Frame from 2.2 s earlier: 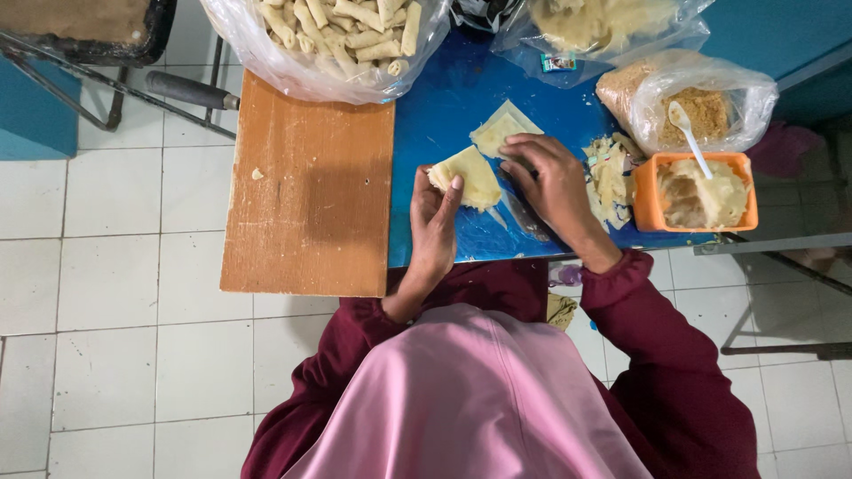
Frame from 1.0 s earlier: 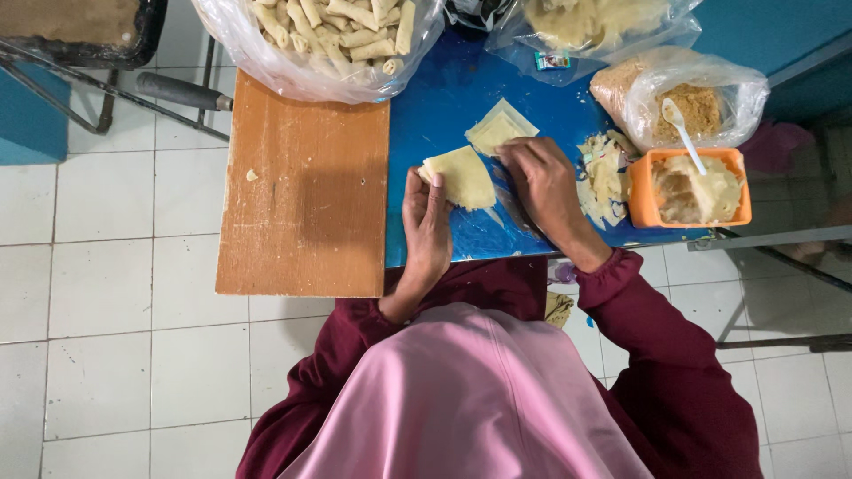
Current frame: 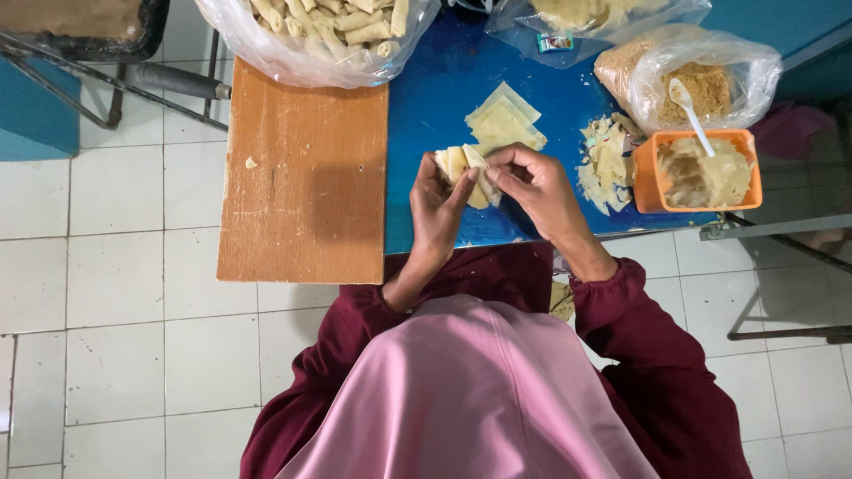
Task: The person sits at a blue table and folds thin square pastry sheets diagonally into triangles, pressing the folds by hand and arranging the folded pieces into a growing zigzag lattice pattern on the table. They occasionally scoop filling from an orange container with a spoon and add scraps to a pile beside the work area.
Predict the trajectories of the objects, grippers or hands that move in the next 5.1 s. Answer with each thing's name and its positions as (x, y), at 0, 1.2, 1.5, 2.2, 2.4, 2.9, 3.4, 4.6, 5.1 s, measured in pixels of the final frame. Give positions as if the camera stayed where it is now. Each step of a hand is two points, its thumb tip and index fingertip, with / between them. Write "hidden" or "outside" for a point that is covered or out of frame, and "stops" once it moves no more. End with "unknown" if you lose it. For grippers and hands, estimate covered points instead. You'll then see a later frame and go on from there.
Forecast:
stack of thin pastry sheets: (462, 173) (456, 167) (458, 170) (458, 170) (454, 169) (459, 170) (451, 174) (447, 189) (458, 196)
thin pastry sheet: (481, 166) (505, 131) (505, 132) (505, 132) hidden hidden hidden hidden hidden
thin pastry sheet: hidden hidden hidden (540, 123) (507, 140) (507, 138) (507, 138) hidden hidden
left hand: (477, 170)/(459, 165) (451, 168)/(443, 157) (455, 169)/(445, 162) (447, 169)/(443, 163) (444, 171)/(438, 162) (431, 171)/(444, 171) (450, 179)/(444, 178) (435, 187)/(433, 180) (461, 190)/(455, 181)
right hand: (489, 171)/(484, 166) (509, 151)/(508, 147) (499, 165)/(500, 151) (546, 126)/(546, 121) (513, 163)/(509, 155) (473, 203)/(486, 173) (467, 190)/(473, 183) (499, 195)/(499, 178) (479, 197)/(480, 197)

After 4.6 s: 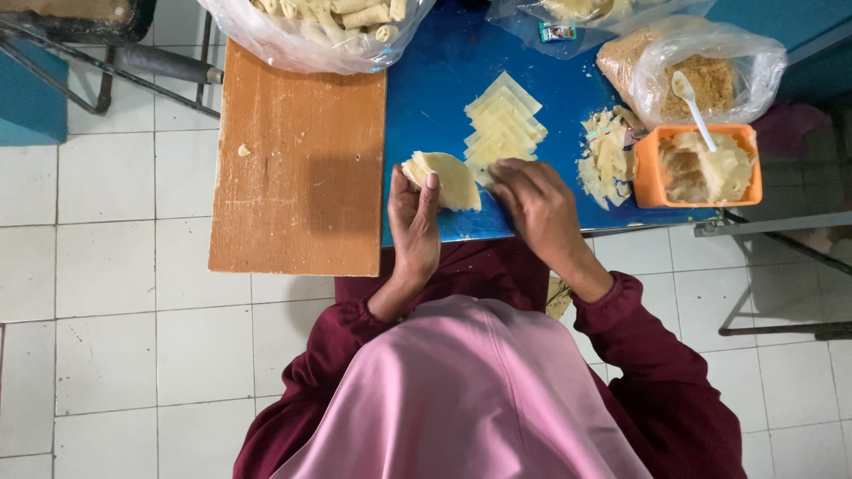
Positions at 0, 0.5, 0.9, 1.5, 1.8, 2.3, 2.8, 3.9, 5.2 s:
stack of thin pastry sheets: (443, 178) (454, 185) (459, 186) (462, 190) (451, 187) (444, 185) (454, 186) (445, 176) (432, 183)
thin pastry sheet: hidden hidden hidden (477, 193) (499, 177) (499, 164) (499, 158) hidden hidden
left hand: (431, 176)/(429, 169) (458, 179)/(452, 170) (466, 184)/(460, 174) (462, 191)/(463, 187) (440, 183)/(440, 181) (429, 184)/(425, 183) (452, 185)/(445, 182) (424, 181)/(429, 177) (409, 191)/(412, 185)
right hand: (496, 184)/(496, 167) (476, 187)/(477, 187) (487, 188)/(480, 186) (492, 188)/(487, 190) (529, 172)/(524, 166) (503, 190)/(501, 185) (480, 203)/(489, 179) (494, 193)/(496, 179) (486, 211)/(482, 198)

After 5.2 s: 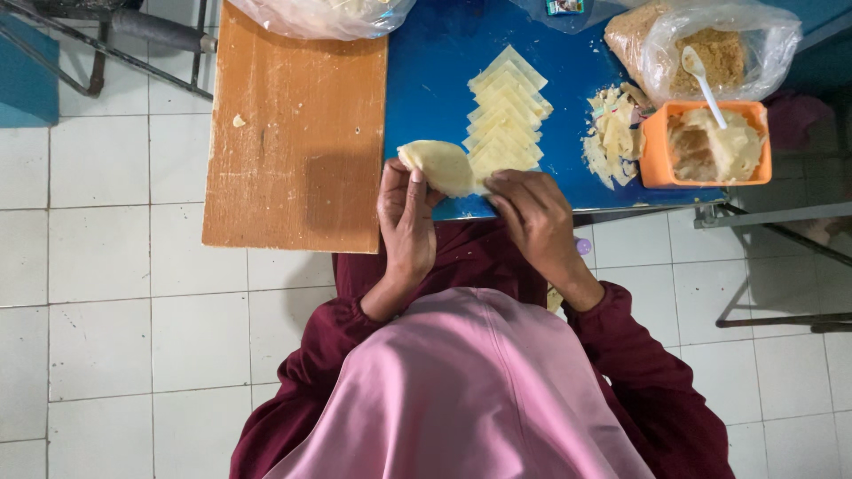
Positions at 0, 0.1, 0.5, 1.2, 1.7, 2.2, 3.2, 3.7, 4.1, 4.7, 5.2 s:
stack of thin pastry sheets: (438, 165) (445, 168) (461, 176) (437, 167) (468, 171) (439, 168) (475, 189) (451, 183) (438, 187) (483, 195) (476, 192)
thin pastry sheet: hidden hidden (477, 163) (498, 169) (495, 166) (495, 166) hidden hidden hidden hidden hidden
thin pastry sheet: hidden hidden hidden hidden hidden (535, 150) (493, 153) hidden hidden hidden hidden
thin pastry sheet: hidden hidden hidden hidden hidden hidden (475, 175) (497, 177) (491, 180) (489, 163) hidden
left hand: (415, 172)/(418, 167) (426, 171)/(429, 170) (451, 176)/(456, 173) (415, 172)/(415, 170) (457, 180)/(462, 177) (417, 168)/(420, 169) (463, 185)/(467, 184) (441, 182)/(429, 183) (436, 190)/(408, 168) (466, 195)/(450, 169) (461, 195)/(459, 162)
right hand: (493, 194)/(490, 180) (496, 184)/(495, 168) (486, 175)/(490, 166) (497, 202)/(487, 186) (471, 191)/(485, 169) (544, 155)/(541, 151) (487, 181)/(488, 173) (519, 168)/(517, 163) (483, 208)/(483, 197) (498, 183)/(513, 186) (478, 181)/(502, 168)

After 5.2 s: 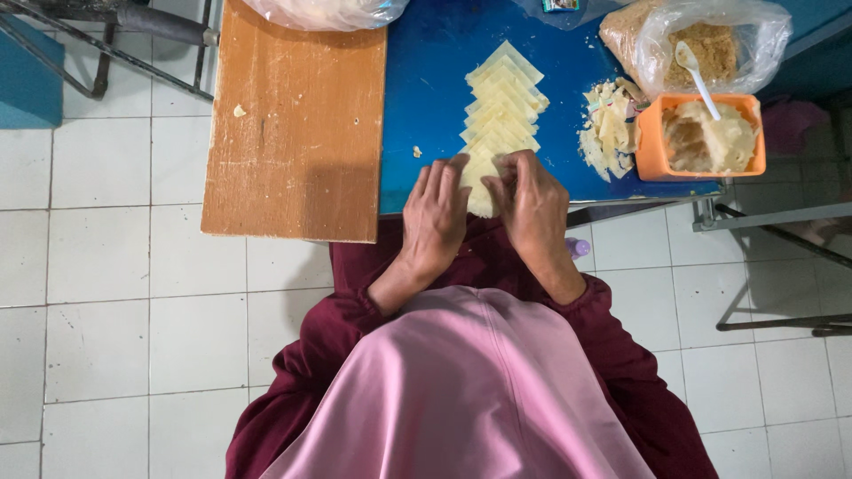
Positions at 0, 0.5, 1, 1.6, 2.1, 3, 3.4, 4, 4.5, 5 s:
left hand: (465, 189)/(463, 156) (492, 228)/(494, 188) (487, 218)/(494, 185) (470, 217)/(491, 183) (462, 218)/(487, 186) (457, 219)/(483, 186) (483, 227)/(474, 191) (484, 225)/(475, 189) (486, 225)/(480, 187) (485, 217)/(479, 183)
right hand: (482, 176)/(506, 163) (502, 199)/(508, 161) (518, 205)/(519, 185) (569, 157)/(565, 132) (624, 194)/(668, 143) (607, 192)/(650, 139) (619, 187)/(669, 142) (617, 183)/(647, 134) (600, 175)/(612, 137) (539, 190)/(493, 166)

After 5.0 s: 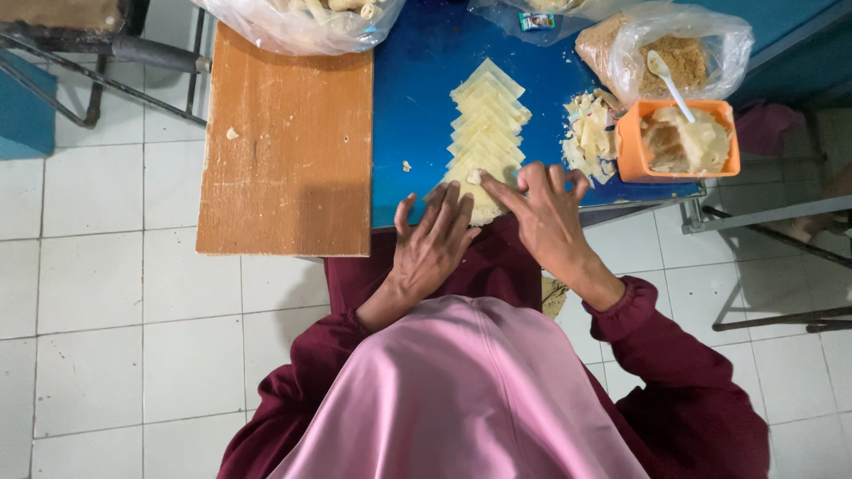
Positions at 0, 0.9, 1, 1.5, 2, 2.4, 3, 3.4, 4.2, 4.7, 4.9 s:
left hand: (475, 228)/(467, 195) (487, 230)/(469, 211) (486, 233)/(466, 212) (473, 227)/(466, 205) (468, 232)/(468, 195) (466, 231)/(469, 197) (469, 233)/(467, 191) (479, 183)/(466, 140) (477, 167)/(463, 152) (487, 165)/(470, 141) (494, 162)/(476, 137)
right hand: (525, 199)/(480, 179) (522, 182)/(471, 155) (524, 180)/(477, 148) (525, 202)/(478, 177) (543, 183)/(489, 166) (515, 174)/(458, 168) (536, 163)/(480, 142) (528, 163)/(478, 138) (528, 147)/(473, 130) (534, 123)/(485, 98) (536, 118)/(490, 94)

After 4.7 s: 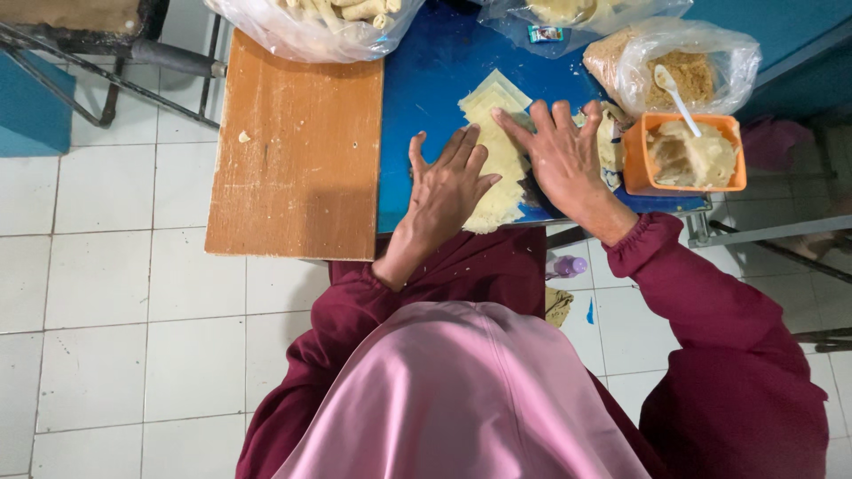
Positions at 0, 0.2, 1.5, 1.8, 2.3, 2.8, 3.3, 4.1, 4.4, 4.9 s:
left hand: (496, 176)/(480, 152) (503, 173)/(486, 148) (508, 169)/(482, 147) (506, 169)/(482, 145) (509, 167)/(485, 144) (503, 166)/(481, 143) (481, 184)/(468, 149) (485, 156)/(481, 110) stops
right hand: (544, 136)/(497, 110) (546, 131)/(501, 106) (544, 108)/(495, 91) (547, 119)/(497, 94) (576, 100)/(532, 84) (629, 197)/(656, 180) (623, 194)/(657, 178) (567, 113)/(533, 94) (572, 118)/(501, 103) (549, 70)/(494, 59)

